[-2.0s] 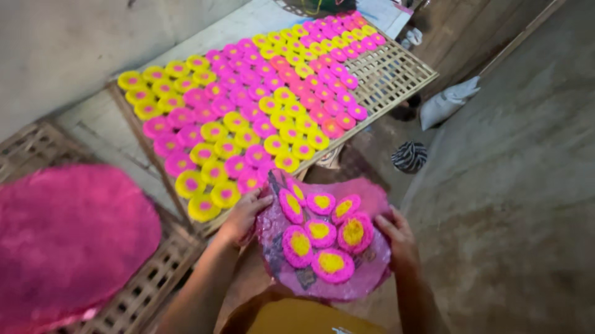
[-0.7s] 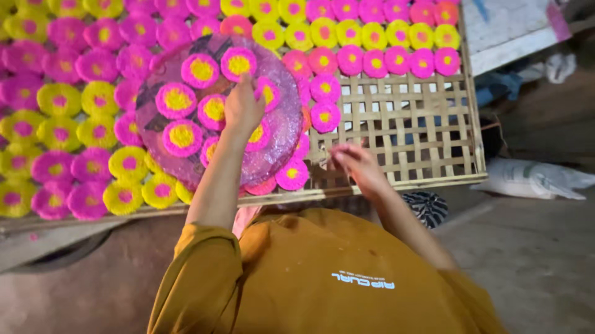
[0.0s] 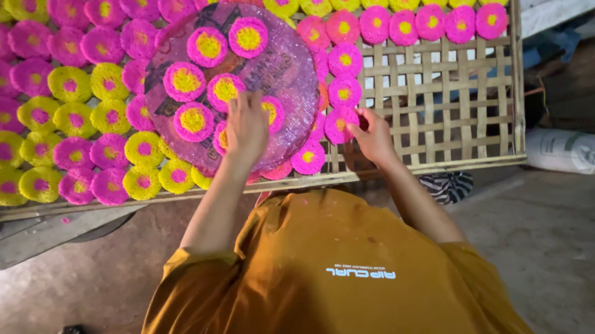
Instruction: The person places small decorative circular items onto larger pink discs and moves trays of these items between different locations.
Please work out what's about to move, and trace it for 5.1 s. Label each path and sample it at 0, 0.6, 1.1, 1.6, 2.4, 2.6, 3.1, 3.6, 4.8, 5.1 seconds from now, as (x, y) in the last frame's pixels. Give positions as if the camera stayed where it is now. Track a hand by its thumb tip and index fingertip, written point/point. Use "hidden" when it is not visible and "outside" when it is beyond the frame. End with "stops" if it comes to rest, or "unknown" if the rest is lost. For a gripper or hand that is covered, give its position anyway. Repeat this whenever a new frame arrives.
pink cracker with yellow center: (268, 114) (331, 157) (331, 154) (335, 165) stops
pink cracker with yellow center: (248, 38) (248, 38) (248, 38) (239, 37) (381, 64) (371, 65) (376, 60) (360, 58) stops
pink cracker with yellow center: (207, 47) (207, 47) (207, 47) (207, 47) (207, 47) (209, 54) (221, 40) (360, 95) (356, 91) (356, 91)
pink cracker with yellow center: (226, 91) (226, 91) (226, 91) (226, 91) (226, 91) (226, 91) (226, 91) (209, 89) (369, 131) (370, 131)
left hand: (268, 117)/(258, 94) (335, 169)/(330, 148) (321, 149)/(322, 134) (240, 44)/(214, 27) (289, 74)/(285, 56) (207, 66)/(180, 55) (230, 54)/(217, 37) (248, 94)/(234, 66) (228, 142)/(209, 121) (205, 149)/(179, 133)
right hand: (349, 126)/(352, 116) (342, 152)/(334, 142) (337, 150)/(339, 134) (355, 152)/(359, 136) (376, 68)/(374, 61) (367, 70)/(368, 62) (376, 73)/(396, 48) (362, 107)/(360, 97) (367, 143)/(369, 128) (370, 140)/(380, 120)

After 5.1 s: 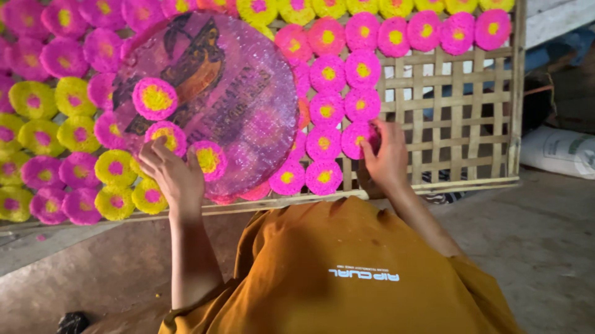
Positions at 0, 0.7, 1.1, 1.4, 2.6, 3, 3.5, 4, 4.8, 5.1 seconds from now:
purple round plastic sheet with boat print: (205, 104) (205, 104) (205, 104) (205, 104) (223, 107) (279, 117) (297, 92) (259, 106) (320, 83) (296, 82)
pink cracker with yellow center: (360, 141) (327, 137) (327, 137) (327, 137) (327, 137) hidden hidden hidden hidden hidden
pink cracker with yellow center: (206, 161) (189, 156) (323, 166) (330, 164) (367, 185) hidden hidden hidden hidden hidden
pink cracker with yellow center: (155, 98) (155, 98) (155, 98) (155, 98) (227, 81) (316, 94) (352, 90) (400, 73) (404, 71) (404, 71)
pink cracker with yellow center: (165, 140) (165, 140) (165, 140) (165, 140) (183, 121) (267, 101) (303, 90) (229, 101) (356, 76) (399, 77)
left hand: (191, 150)/(163, 135) (216, 145)/(191, 130) (319, 159)/(310, 133) (323, 159)/(322, 141) (242, 80)/(226, 60) (298, 96)/(269, 60) (266, 103)/(252, 68) (213, 135)/(208, 113) (313, 98)/(316, 73) (259, 90)/(249, 72)
right hand: (364, 141)/(375, 121) (315, 142)/(309, 133) (334, 151)/(327, 141) (340, 160)/(343, 136) (300, 113)/(296, 96) (327, 92)/(329, 76) (360, 90)/(357, 77) (416, 71)/(413, 61) (345, 96)/(354, 75) (407, 81)/(410, 64)

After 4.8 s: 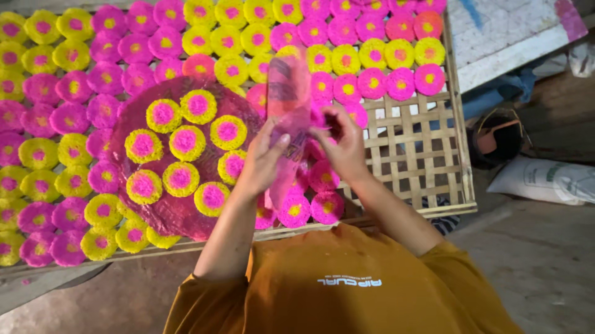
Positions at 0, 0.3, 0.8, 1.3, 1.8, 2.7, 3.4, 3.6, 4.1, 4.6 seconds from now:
purple round plastic sheet with boat print: (286, 125) (270, 126) (79, 64) (87, 89) stops
pink cracker with yellow center: (314, 119) (352, 118) (394, 107) (382, 111) (376, 104) stops
yellow cracker with pink center: (228, 132) (228, 132) (228, 132) (228, 132) (240, 130) (409, 105) (401, 104) stops
yellow cracker with pink center: (198, 106) (198, 106) (198, 106) (198, 106) (198, 106) (207, 99) (357, 119) (427, 99) (430, 103) (424, 101)
yellow cracker with pink center: (234, 167) (234, 167) (234, 167) (234, 167) (234, 167) (234, 167) (234, 167) (234, 167) (238, 164) (327, 164)
left hand: (285, 139)/(286, 119) (237, 136)/(228, 120) (42, 116)/(39, 107) (233, 136)/(220, 112) (238, 134)/(234, 122) (193, 104)/(180, 90) (316, 150)/(310, 132) (242, 151)/(227, 126) (224, 168)/(217, 155) (319, 180)/(311, 165)
right hand: (312, 136)/(318, 119) (365, 122)/(366, 108) (391, 105)/(395, 96) (384, 105)/(387, 99) (391, 111)/(404, 98) (409, 106)/(416, 99) (352, 126)/(350, 117) (420, 103)/(421, 95) (429, 105)/(438, 99) (340, 158)/(327, 157)

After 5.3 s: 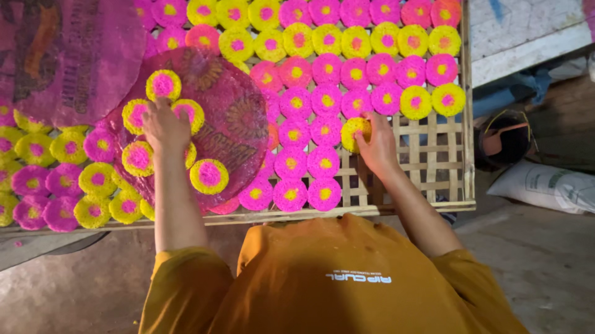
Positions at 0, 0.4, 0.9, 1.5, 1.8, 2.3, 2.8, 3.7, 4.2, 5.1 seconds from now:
pink round plastic sheet with flower print: (189, 130) (189, 130) (189, 130) (193, 129) (192, 130) (192, 130) (192, 130) (219, 158) (242, 163) (242, 163)
yellow cracker with pink center: (356, 135) (340, 139) stops
yellow cracker with pink center: (186, 116) (278, 144) (341, 167) (336, 168) stops
yellow cracker with pink center: (164, 86) (164, 86) (152, 89) (211, 90) (355, 157) (350, 188) (335, 198) stops
yellow cracker with pink center: (139, 116) (139, 116) (139, 116) (139, 116) (139, 116) (139, 116) (139, 116) (190, 130) (200, 124) (374, 138)
yellow cracker with pink center: (188, 154) (188, 154) (188, 154) (188, 154) (188, 154) (188, 154) (188, 154) (211, 166) (221, 178) (221, 178)
yellow cracker with pink center: (209, 175) (209, 175) (209, 175) (209, 175) (209, 175) (209, 175) (209, 175) (224, 211) (236, 216) (236, 216)
yellow cracker with pink center: (139, 158) (139, 158) (139, 158) (139, 158) (139, 158) (139, 158) (139, 158) (166, 165) (190, 170) (190, 170)
left hand: (185, 111)/(168, 101) (277, 162)/(276, 144) (159, 96)/(130, 84) (217, 101)/(207, 81) (325, 181)/(325, 152) (248, 172)/(241, 154) (247, 148)/(236, 134) (230, 150)/(216, 139) (200, 121)/(172, 113) (205, 168)/(187, 148)
right hand: (357, 132)/(364, 113) (325, 160)/(314, 157) (345, 169)/(348, 161) (341, 158)/(342, 147) (358, 156)/(352, 148) (352, 193)/(352, 176) (377, 185)/(387, 169) (372, 170)/(371, 160) (364, 173)/(362, 165) (371, 133)/(373, 129)

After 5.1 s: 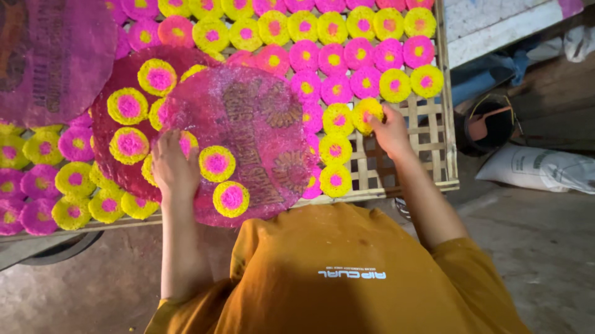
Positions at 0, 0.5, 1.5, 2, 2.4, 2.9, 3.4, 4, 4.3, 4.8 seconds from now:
pink round plastic sheet with flower print: (237, 144) (237, 144) (237, 144) (237, 144) (237, 144) (237, 144) (233, 132) (262, 125) (234, 124) (241, 130)
yellow cracker with pink center: (217, 163) (221, 163) (387, 114) (392, 116) (396, 110) stops
yellow cracker with pink center: (231, 199) (231, 199) (232, 192) (228, 197) (312, 168) (416, 103) (420, 104) (431, 107) stops
yellow cracker with pink center: (184, 146) (184, 146) (184, 146) (184, 146) (184, 146) (184, 146) (179, 138) (351, 123) (358, 141) (358, 140)
left hand: (196, 150)/(177, 130) (222, 159)/(216, 148) (240, 202)/(234, 178) (224, 197)/(220, 183) (309, 177)/(298, 159) (165, 153)/(134, 144) (160, 139)/(158, 135) (222, 129)/(223, 128) (160, 134)/(167, 134) (177, 131)/(175, 103)
right hand: (367, 115)/(368, 111) (369, 114)/(376, 104) (390, 113)/(396, 102) (389, 122)/(405, 104) (318, 163)/(309, 155) (414, 103)/(423, 90) (415, 108)/(442, 84) (366, 128)/(366, 114) (371, 139)/(370, 130) (366, 140)/(376, 123)

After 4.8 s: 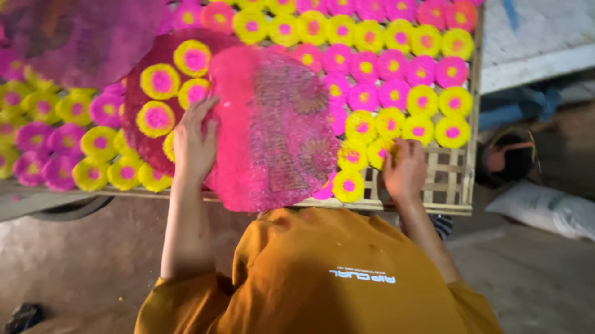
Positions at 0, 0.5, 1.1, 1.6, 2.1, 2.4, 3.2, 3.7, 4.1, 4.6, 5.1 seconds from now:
pink round plastic sheet with flower print: (270, 128) (62, 40) (96, 49) stops
yellow cracker with pink center: (381, 153) (390, 161) (398, 148) stops
yellow cracker with pink center: (235, 71) (235, 71) (254, 79) (383, 132) (388, 180) (396, 181) (387, 176) stops
yellow cracker with pink center: (255, 110) (255, 110) (255, 110) (255, 110) (247, 106) (268, 108) (428, 148) stops
yellow cracker with pink center: (226, 134) (226, 134) (226, 134) (226, 134) (226, 134) (226, 134) (220, 130) (257, 130) (385, 169) (405, 177) (408, 179)
yellow cracker with pink center: (173, 147) (173, 147) (173, 147) (173, 147) (173, 147) (173, 147) (173, 147) (173, 147) (173, 147) (171, 147) (236, 134)
left hand: (208, 121)/(211, 94) (34, 58)/outside (248, 83)/(242, 67) (335, 141)/(334, 121) (234, 106)/(227, 90) (264, 116)/(256, 104) (217, 128)/(200, 107) (262, 140)/(253, 130) (238, 145)/(226, 127) (163, 150)/(137, 144) (229, 150)/(221, 138)
right hand: (388, 155)/(399, 138) (404, 157)/(413, 145) (381, 155)/(382, 144) (388, 133)/(387, 118) (387, 181)/(393, 167) (391, 181)/(401, 166) (416, 152)/(431, 139) (369, 169)/(368, 159) (388, 172)/(387, 159) (405, 180)/(418, 170) (349, 172)/(342, 160)

